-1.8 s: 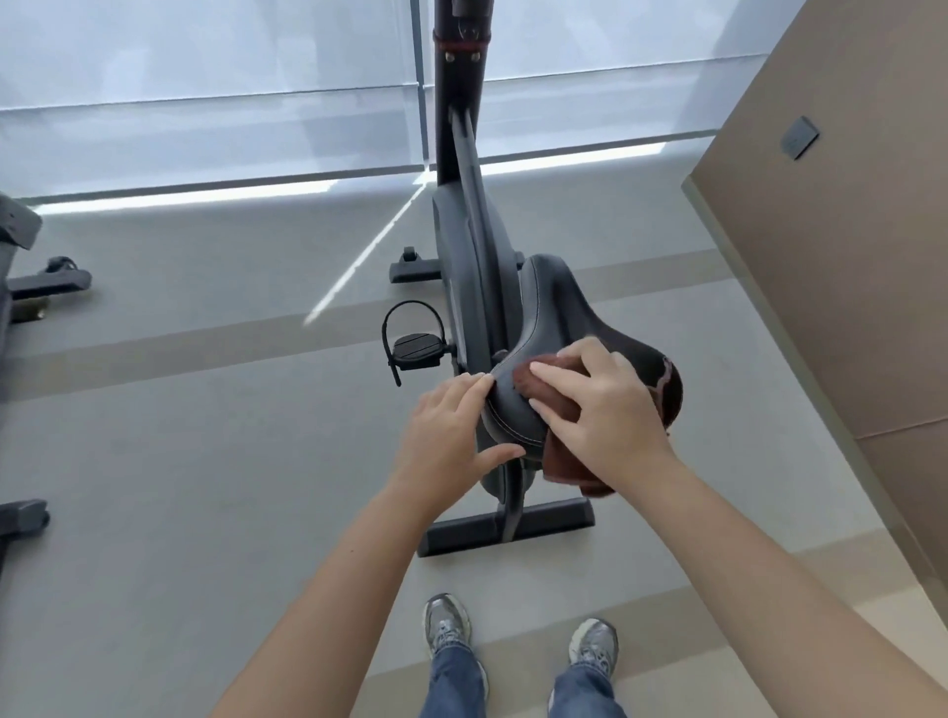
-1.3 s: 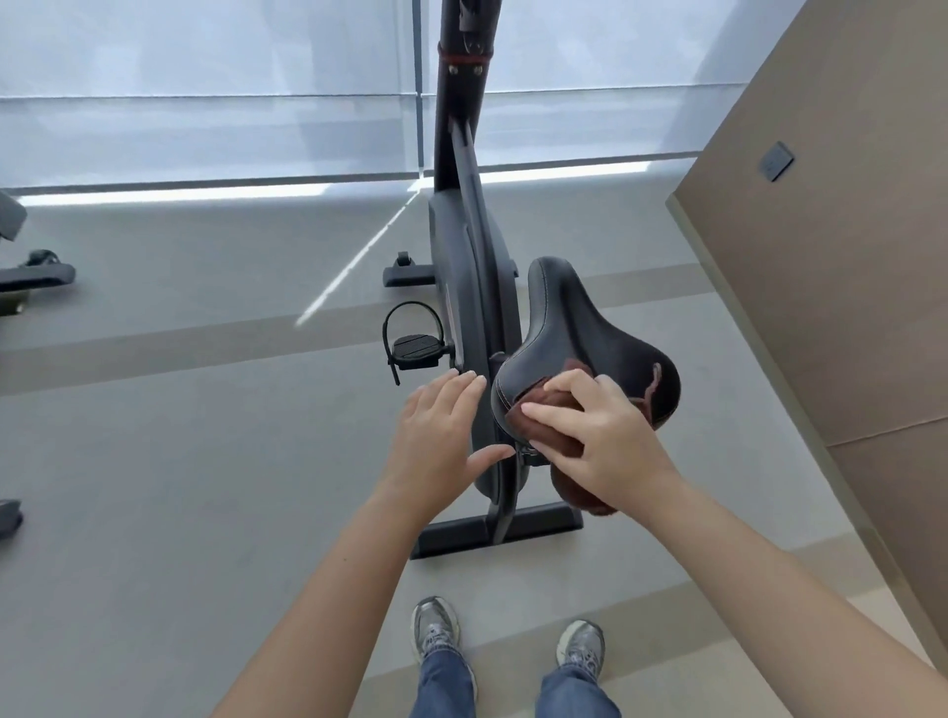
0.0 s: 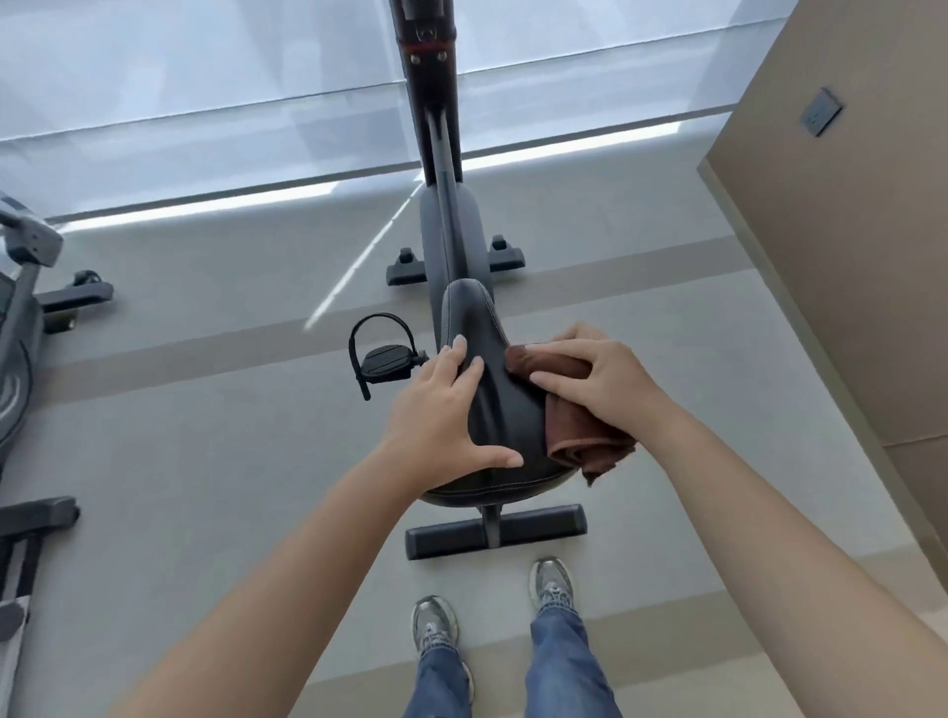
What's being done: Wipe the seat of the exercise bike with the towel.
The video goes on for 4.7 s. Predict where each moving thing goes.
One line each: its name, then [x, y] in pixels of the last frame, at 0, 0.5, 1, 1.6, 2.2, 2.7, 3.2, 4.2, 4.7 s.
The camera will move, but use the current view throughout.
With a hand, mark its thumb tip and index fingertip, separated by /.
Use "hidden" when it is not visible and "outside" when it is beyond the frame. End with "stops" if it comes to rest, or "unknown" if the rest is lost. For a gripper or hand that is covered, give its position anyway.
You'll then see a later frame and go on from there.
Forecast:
brown towel: [575, 415] [560, 365] [564, 372] [620, 412] [579, 462] [534, 489] [538, 482] [438, 480] [425, 495]
left hand: [524, 457]/[481, 344] [524, 458]/[479, 346] [521, 459]/[479, 346] [521, 459]/[480, 348] [522, 454]/[482, 347] [524, 449]/[486, 348] [447, 448]/[497, 360] [400, 415]/[505, 406] [412, 418]/[513, 409]
right hand: [526, 376]/[516, 347] [517, 336]/[502, 313] [522, 354]/[506, 326] [578, 398]/[559, 370] [576, 427]/[593, 395] [574, 457]/[603, 447] [579, 445]/[608, 440] [489, 470]/[523, 485] [472, 510]/[493, 522]

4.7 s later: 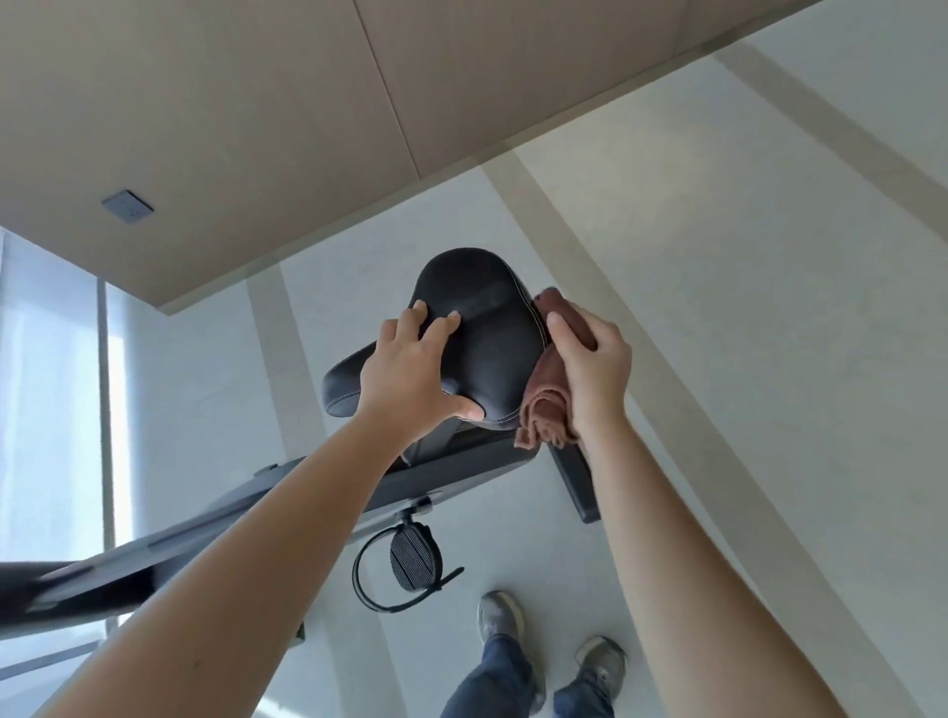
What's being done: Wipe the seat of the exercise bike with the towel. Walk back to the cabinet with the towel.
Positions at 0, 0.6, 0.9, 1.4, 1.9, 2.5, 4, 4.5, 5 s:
brown towel: [551, 373] [516, 441] [478, 456] [372, 389] [389, 401] [501, 427] [717, 507] outside hidden
left hand: [482, 414]/[454, 311] [449, 406]/[427, 338] [380, 436]/[369, 397] [308, 517]/[283, 486] [324, 534]/[299, 499] [379, 531]/[354, 495] [587, 440]/[587, 371] outside outside
right hand: [551, 317]/[555, 301] [545, 394]/[563, 379] [457, 424]/[467, 387] [354, 422]/[320, 410] [373, 437]/[360, 426] [453, 446]/[460, 427] [682, 444]/[701, 388] outside unknown

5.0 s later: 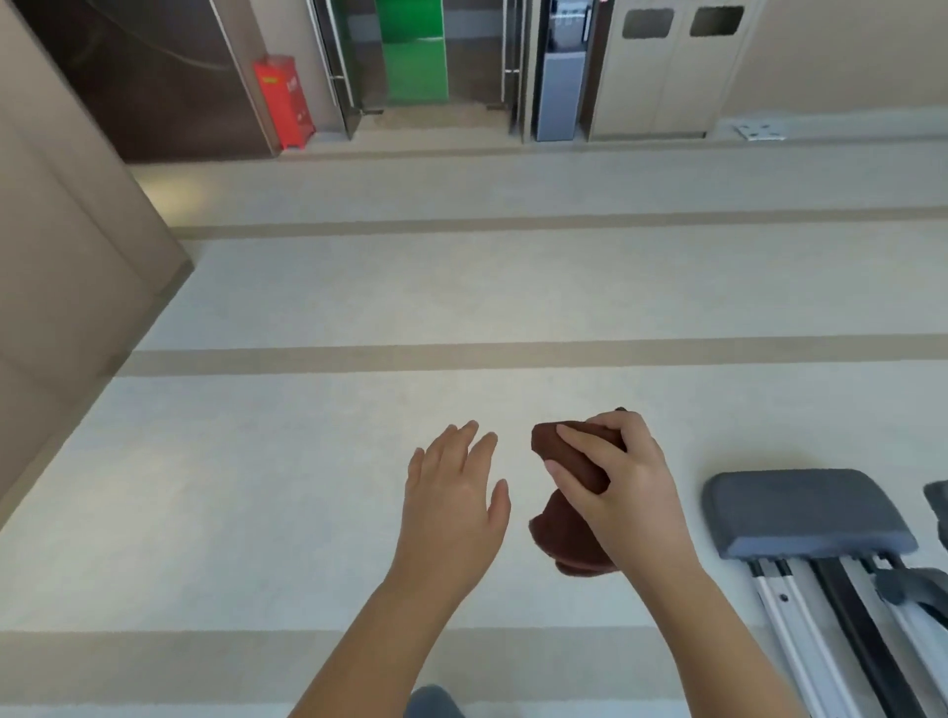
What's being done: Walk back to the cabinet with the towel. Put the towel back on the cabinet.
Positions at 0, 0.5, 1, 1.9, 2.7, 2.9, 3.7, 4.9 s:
brown towel: [575, 494] [507, 245] [590, 143] [629, 42] outside outside outside outside
left hand: [501, 468]/[493, 419] [471, 241]/[467, 223] [562, 134]/[561, 121] [612, 40]/[611, 34] outside outside outside outside
right hand: [553, 466]/[558, 430] [495, 234]/[500, 217] [583, 132]/[589, 122] [624, 35]/[627, 29] outside outside outside outside

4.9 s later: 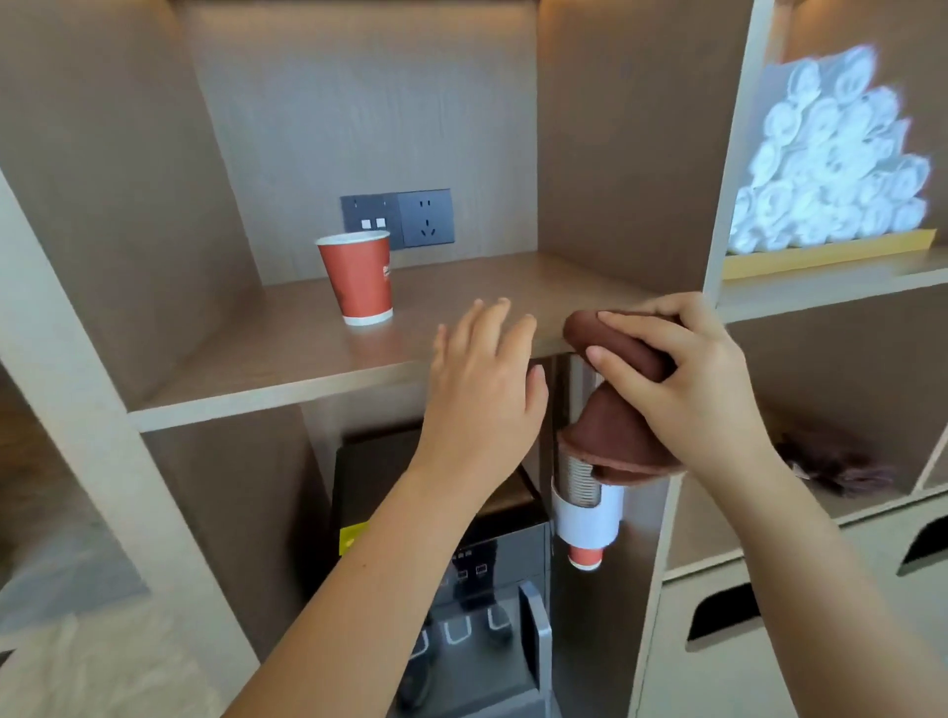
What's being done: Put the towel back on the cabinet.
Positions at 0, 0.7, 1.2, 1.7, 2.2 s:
brown towel: [622, 400] [592, 318] [584, 290] [579, 286] [617, 279]
left hand: [531, 362]/[527, 314] [546, 281]/[530, 246] [535, 276]/[532, 246] [538, 280]/[534, 250] [512, 301]/[491, 277]
right hand: [591, 351]/[601, 312] [529, 285]/[538, 277] [558, 315]/[564, 261] [574, 291]/[565, 255] [556, 304]/[553, 273]

